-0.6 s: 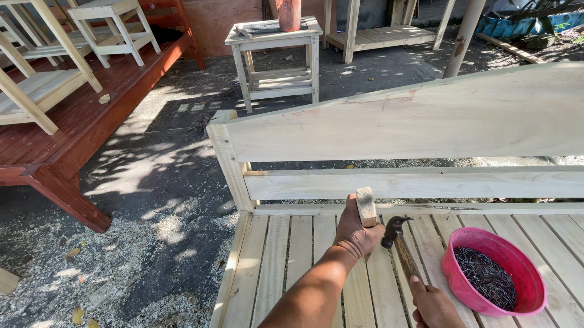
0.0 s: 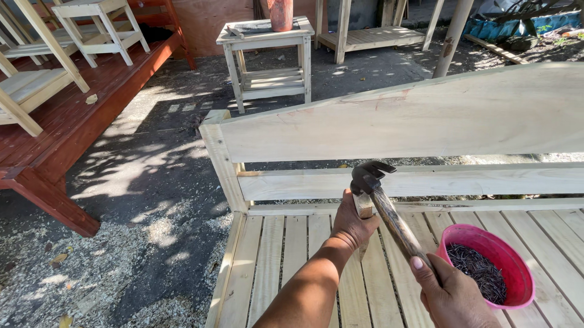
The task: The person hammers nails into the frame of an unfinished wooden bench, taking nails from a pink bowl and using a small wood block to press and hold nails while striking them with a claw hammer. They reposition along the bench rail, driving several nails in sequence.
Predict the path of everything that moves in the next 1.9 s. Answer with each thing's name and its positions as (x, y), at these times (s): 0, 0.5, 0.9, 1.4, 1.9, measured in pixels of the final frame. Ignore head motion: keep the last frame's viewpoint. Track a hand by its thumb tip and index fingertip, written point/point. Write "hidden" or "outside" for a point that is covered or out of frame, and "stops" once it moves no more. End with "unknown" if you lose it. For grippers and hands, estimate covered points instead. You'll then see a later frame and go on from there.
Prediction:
claw hammer with wooden handle: (394, 221) (408, 225) (421, 212) stops
left hand: (377, 215)/(363, 197) (379, 219)/(365, 201) (381, 221)/(368, 200) (379, 225)/(366, 205) (381, 227)/(367, 206)
right hand: (414, 256)/(416, 272) (428, 259)/(425, 274) (439, 255)/(433, 271) (438, 257)/(431, 278) (438, 258)/(429, 270)

